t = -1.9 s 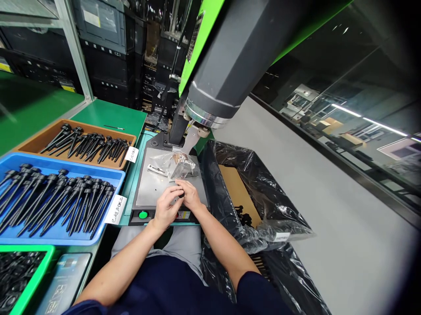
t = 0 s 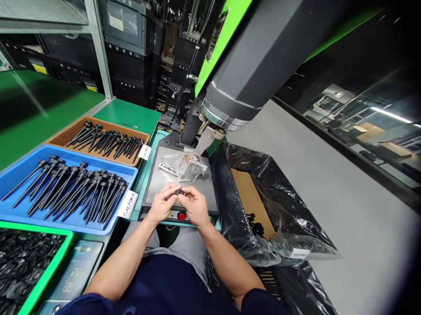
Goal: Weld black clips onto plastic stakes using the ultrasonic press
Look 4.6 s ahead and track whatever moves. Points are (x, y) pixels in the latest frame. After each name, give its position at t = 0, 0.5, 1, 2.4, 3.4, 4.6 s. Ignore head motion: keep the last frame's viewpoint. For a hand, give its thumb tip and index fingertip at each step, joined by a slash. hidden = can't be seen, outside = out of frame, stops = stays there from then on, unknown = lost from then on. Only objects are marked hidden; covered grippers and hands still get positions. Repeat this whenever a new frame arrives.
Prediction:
black plastic stake: (179, 192) (178, 194) (175, 197) (171, 186) (174, 186) (168, 191)
left hand: (177, 196)/(182, 186) (176, 195)/(180, 189) (179, 201)/(181, 188) (175, 187)/(175, 180) (177, 188)/(176, 180) (172, 194)/(170, 188)
right hand: (179, 195)/(178, 191) (177, 198)/(176, 193) (179, 199)/(176, 194) (175, 189)/(173, 183) (176, 188)/(175, 183) (179, 191)/(176, 189)

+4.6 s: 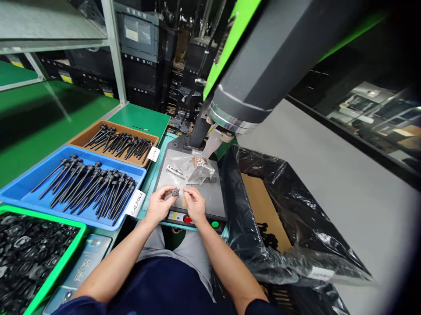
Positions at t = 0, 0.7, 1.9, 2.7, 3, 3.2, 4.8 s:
black plastic stake: (174, 192) (90, 185) (81, 183) (77, 183) (77, 182) (77, 182) (84, 180)
left hand: (178, 196)/(176, 189) (93, 186)/(86, 182) (84, 185)/(78, 182) (80, 185)/(74, 180) (80, 185)/(75, 180) (80, 185)/(74, 180) (96, 180)/(72, 172)
right hand: (185, 193)/(182, 190) (178, 199)/(179, 199) (177, 200)/(179, 199) (177, 200)/(178, 199) (177, 200)/(178, 199) (177, 200)/(179, 199) (181, 194)/(179, 195)

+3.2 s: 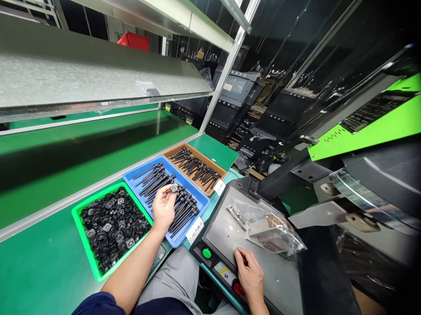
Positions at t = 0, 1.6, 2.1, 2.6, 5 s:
black plastic stake: (174, 188) (182, 190) (199, 206) (216, 223) outside
left hand: (175, 192)/(172, 186) (187, 194)/(175, 180) unknown
right hand: (237, 253)/(235, 250) (243, 248)/(239, 247) (254, 251)/(257, 253) (263, 242)/(278, 242) (230, 244)/(231, 239)

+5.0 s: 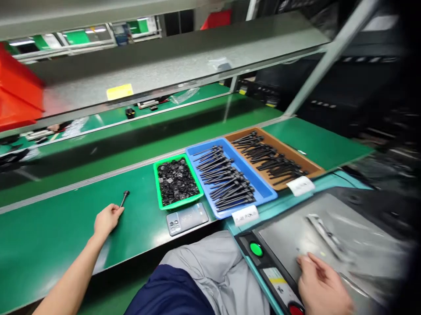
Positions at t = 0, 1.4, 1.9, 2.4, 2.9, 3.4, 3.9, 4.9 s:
black plastic stake: hidden hidden hidden outside (251, 304) (245, 279) (258, 289) (277, 303)
small black clip: hidden hidden hidden hidden hidden (230, 262) (259, 285) (288, 306)
left hand: (124, 207)/(119, 212) (255, 310)/outside (245, 286)/(261, 306) (218, 255)/(237, 263) (176, 186)/(179, 186) (232, 264)/(231, 257) (255, 282)/(262, 281) (278, 306)/(299, 311)

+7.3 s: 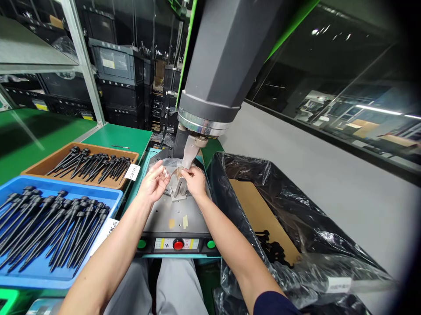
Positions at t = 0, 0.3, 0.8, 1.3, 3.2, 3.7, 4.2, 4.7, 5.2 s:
clear plastic film: (170, 171) (172, 173) (172, 180) (176, 177) stops
left hand: (163, 167)/(161, 161) (163, 173)/(160, 167) (164, 187)/(155, 173) (166, 182)/(158, 172) (159, 182)/(154, 179) (140, 241)/(128, 226) (138, 241)/(129, 226) (134, 242)/(128, 226) (134, 241)/(127, 227)
right hand: (182, 171)/(183, 173) (191, 172)/(190, 169) (197, 172)/(201, 174) (199, 166)/(201, 169) (203, 169)/(198, 172) (216, 239)/(220, 228) (214, 243)/(221, 229) stops

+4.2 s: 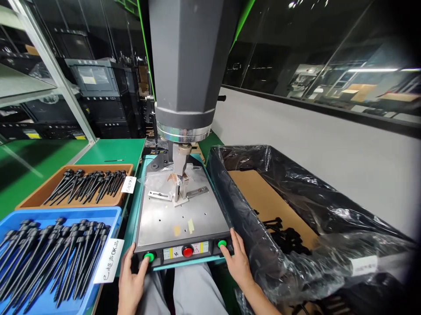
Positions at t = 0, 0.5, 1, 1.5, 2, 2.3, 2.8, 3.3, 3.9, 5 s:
black plastic stake: (178, 187) (178, 187) (178, 187) (178, 187) (178, 187) (178, 187) (177, 184) (197, 223) (189, 248) (174, 258)
clear plastic film: (172, 182) (172, 182) (172, 182) (172, 182) (171, 182) (171, 183) (163, 181) (176, 193) stops
left hand: (145, 257)/(134, 243) (142, 258)/(133, 243) (141, 257)/(133, 243) (154, 237)/(143, 221) (161, 194)/(153, 184) (165, 190)/(158, 185) (165, 182)/(159, 176) (167, 215)/(153, 201) (187, 252)/(187, 245) (171, 254)/(171, 246)
right hand: (225, 244)/(230, 228) (224, 244)/(231, 228) (224, 244)/(231, 228) (224, 244)/(231, 228) (226, 234)/(224, 227) (192, 198)/(187, 192) (178, 174)/(179, 173) (192, 227)/(192, 215) (184, 254)/(183, 240) (178, 275)/(179, 282)

